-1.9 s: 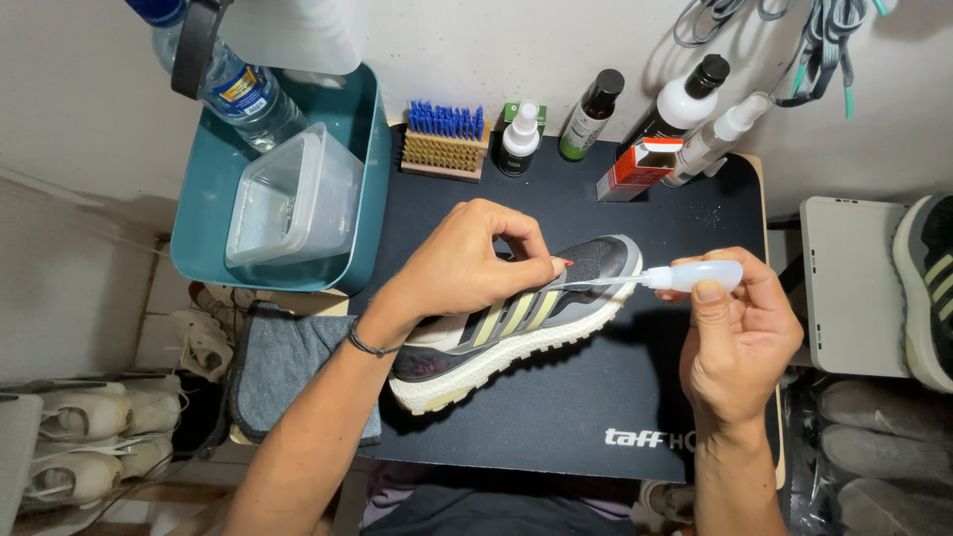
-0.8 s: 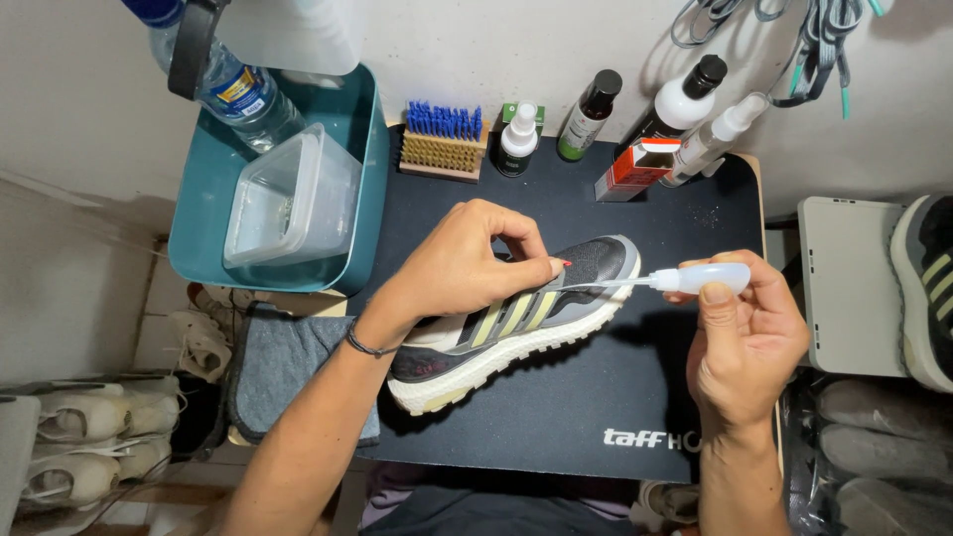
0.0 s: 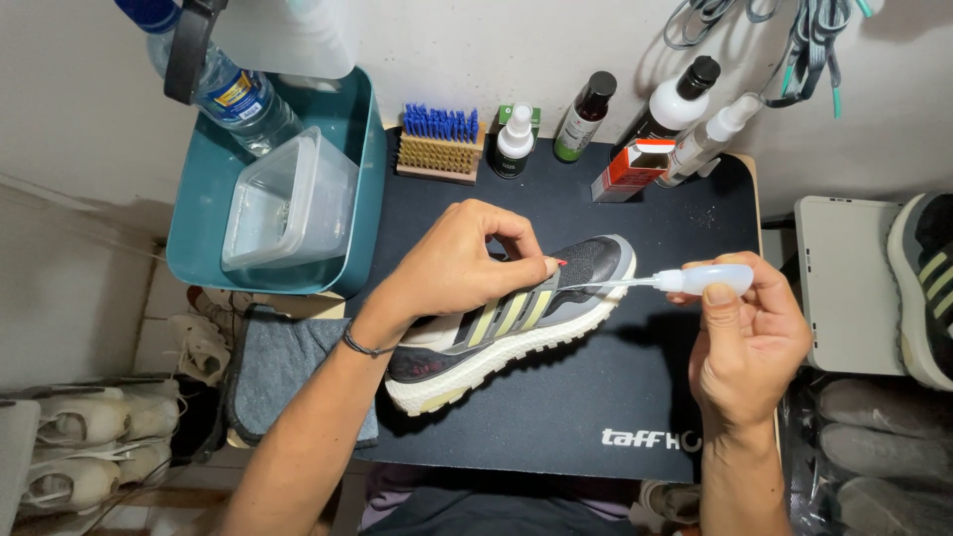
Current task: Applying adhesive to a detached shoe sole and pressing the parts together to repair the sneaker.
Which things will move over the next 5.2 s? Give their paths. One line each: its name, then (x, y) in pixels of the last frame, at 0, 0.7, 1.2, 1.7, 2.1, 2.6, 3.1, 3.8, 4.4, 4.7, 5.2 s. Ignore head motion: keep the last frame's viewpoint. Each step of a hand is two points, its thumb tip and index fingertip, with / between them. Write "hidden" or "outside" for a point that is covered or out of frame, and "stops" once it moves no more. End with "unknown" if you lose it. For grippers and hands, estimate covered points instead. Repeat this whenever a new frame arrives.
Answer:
small translucent glue bottle with long nozzle: (707, 280) (708, 279) (707, 278) (707, 279) (704, 279) (705, 280) (694, 290) (693, 253) (676, 236) (675, 237) (683, 237)
left hand: (549, 265)/(528, 290) (547, 264)/(530, 289) (555, 264)/(531, 289) (550, 264)/(530, 289) (550, 264)/(530, 289) (551, 264)/(528, 289) (552, 273)/(549, 279) (554, 279)/(552, 287) stops
right hand: (713, 281)/(716, 264) (712, 281)/(713, 264) (710, 279)/(714, 265) (712, 279)/(713, 266) (709, 281)/(712, 264) (710, 281)/(713, 264) (707, 298)/(700, 276) (686, 259)/(717, 241) (660, 245)/(696, 225) (657, 251)/(699, 229) (578, 330)/(600, 321)

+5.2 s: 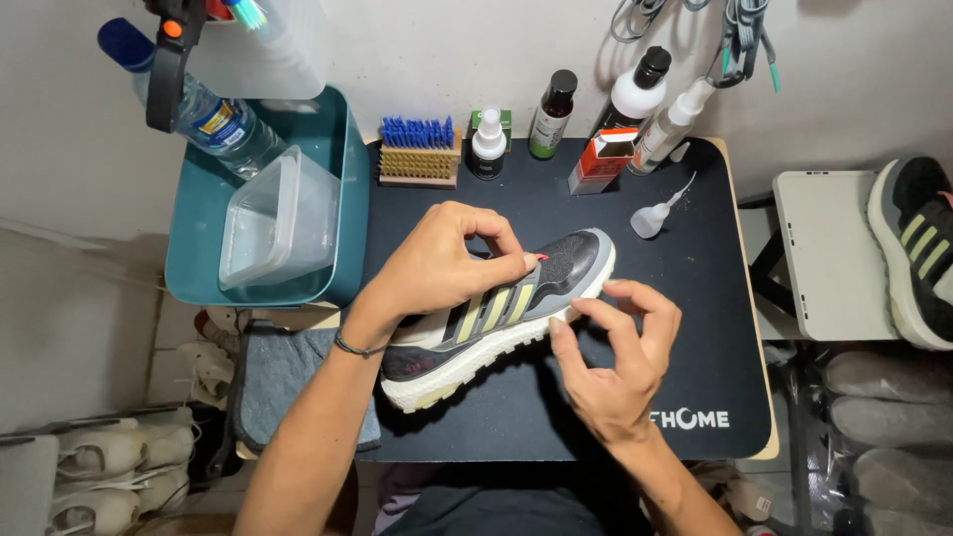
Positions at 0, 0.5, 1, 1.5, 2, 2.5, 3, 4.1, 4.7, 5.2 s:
right hand: (557, 314)/(576, 303) (519, 320)/(540, 299) stops

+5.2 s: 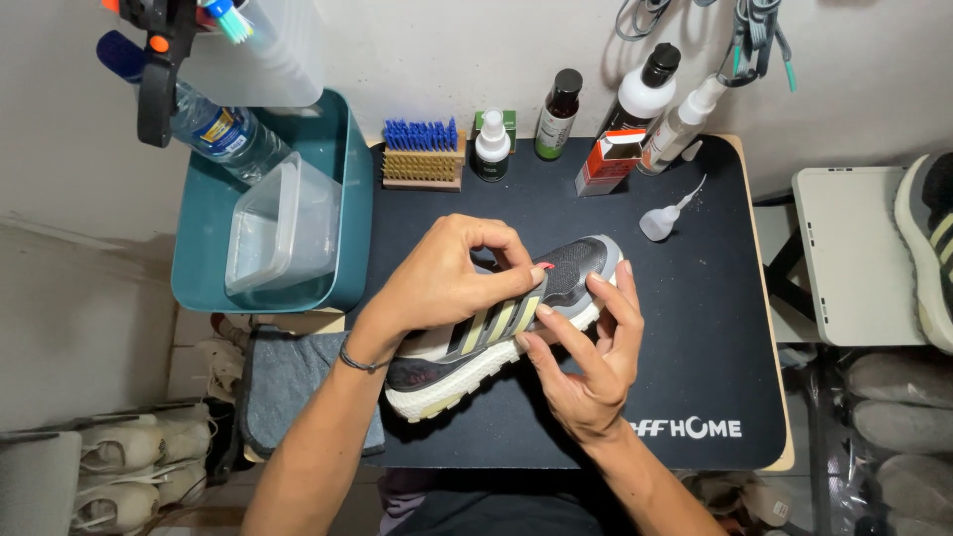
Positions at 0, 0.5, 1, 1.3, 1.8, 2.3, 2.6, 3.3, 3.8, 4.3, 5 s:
left hand: (535, 281)/(535, 289) (538, 280)/(537, 288) (536, 282)/(536, 289) (538, 282)/(538, 289) (539, 284)/(539, 291) (548, 279)/(525, 301) (544, 280)/(524, 302) (545, 274)/(519, 303) (528, 233)/(533, 297) (528, 231)/(535, 293) (545, 250)/(520, 300)

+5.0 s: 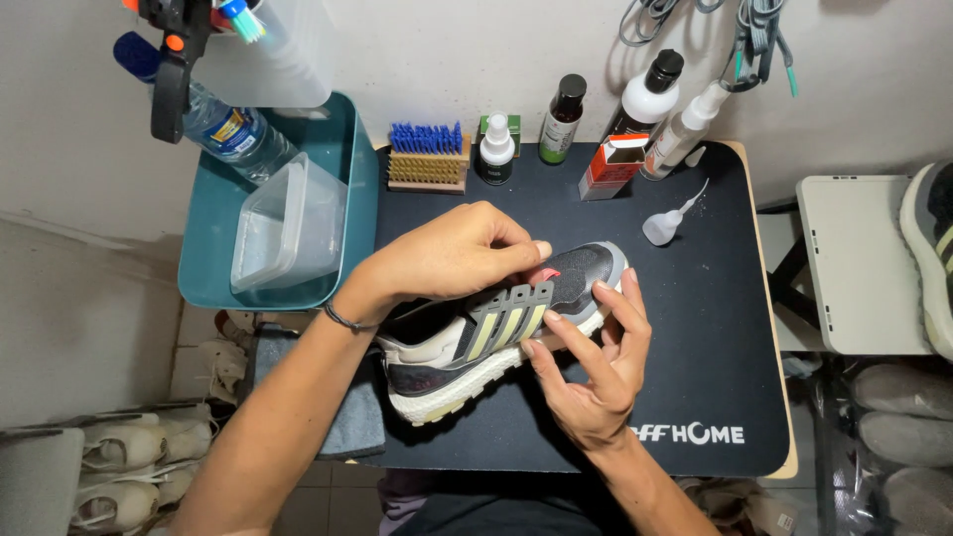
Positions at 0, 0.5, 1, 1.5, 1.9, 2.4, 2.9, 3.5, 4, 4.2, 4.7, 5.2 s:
left hand: (549, 249)/(523, 298) (559, 268)/(533, 291) (555, 278)/(533, 292) (553, 277)/(532, 290) (557, 277)/(532, 291) (554, 276)/(532, 289) (554, 276)/(537, 289) (551, 283)/(546, 286) (550, 278)/(545, 281) stops
right hand: (534, 336)/(551, 319) (532, 337)/(546, 323) (533, 334)/(542, 323) (535, 333)/(543, 321) (535, 334)/(546, 320) (532, 333)/(552, 315) (529, 332)/(557, 308) (522, 333)/(558, 291) stops

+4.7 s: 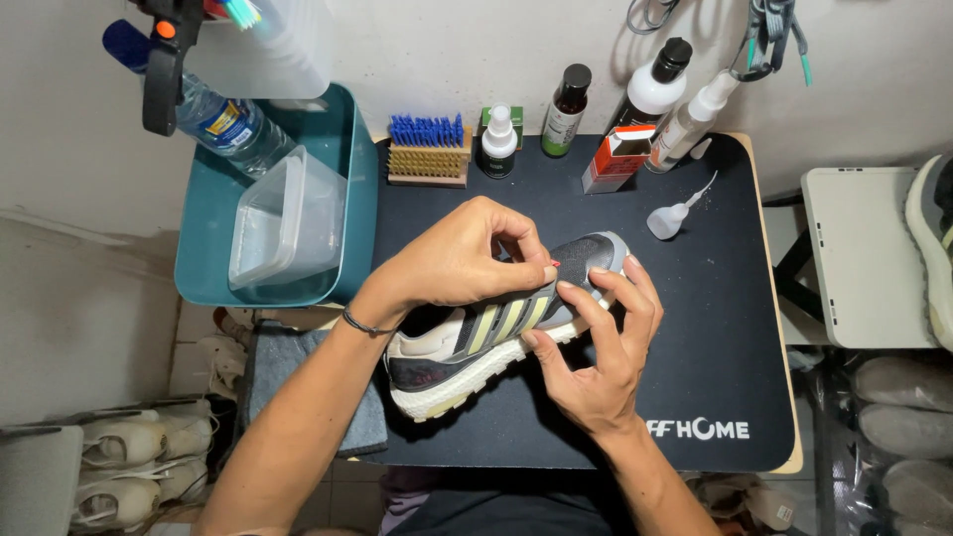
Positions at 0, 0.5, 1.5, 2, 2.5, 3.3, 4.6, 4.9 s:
left hand: (549, 276)/(548, 279) (550, 276)/(548, 279) (555, 286)/(557, 291) (561, 279)/(555, 293) (528, 326)/(491, 247) (503, 333)/(518, 234) (556, 363)/(509, 326) (554, 360)/(512, 328)
right hand: (524, 329)/(562, 288) (525, 327)/(564, 286) (530, 334)/(572, 293) (535, 338)/(578, 296) (541, 335)/(580, 297) (606, 360)/(618, 320) (587, 354)/(584, 354) (577, 340)/(570, 338)

